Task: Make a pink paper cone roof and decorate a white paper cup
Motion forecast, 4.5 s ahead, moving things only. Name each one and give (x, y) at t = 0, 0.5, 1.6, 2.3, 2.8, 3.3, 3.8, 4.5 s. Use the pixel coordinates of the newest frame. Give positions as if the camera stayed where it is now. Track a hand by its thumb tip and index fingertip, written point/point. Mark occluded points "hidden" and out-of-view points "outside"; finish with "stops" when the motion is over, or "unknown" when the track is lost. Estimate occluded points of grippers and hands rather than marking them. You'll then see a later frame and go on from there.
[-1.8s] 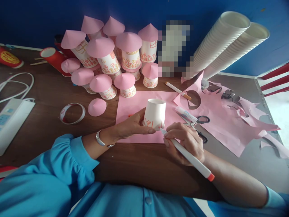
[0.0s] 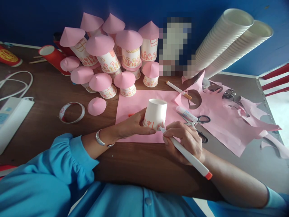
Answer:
right hand: (167, 134)/(164, 137) (167, 133)/(166, 136) (167, 135)/(165, 138) (167, 134)/(165, 137) (166, 135)/(164, 138) (167, 136)/(165, 139) (164, 142)/(162, 144) (167, 136)/(165, 139)

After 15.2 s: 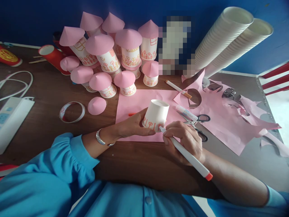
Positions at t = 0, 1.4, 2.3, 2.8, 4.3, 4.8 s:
right hand: (167, 134)/(165, 137) (165, 137)/(163, 140) (164, 139)/(163, 143) (165, 143)/(163, 147) (167, 137)/(165, 140) (166, 135)/(164, 139)

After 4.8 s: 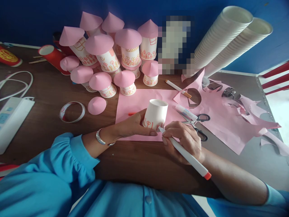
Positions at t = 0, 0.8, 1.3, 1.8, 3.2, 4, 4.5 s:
left hand: (160, 136)/(160, 123) (160, 135)/(161, 122) (160, 134)/(160, 121) (160, 135)/(160, 123) (161, 136)/(160, 119) (161, 135)/(160, 116) (161, 133)/(162, 117)

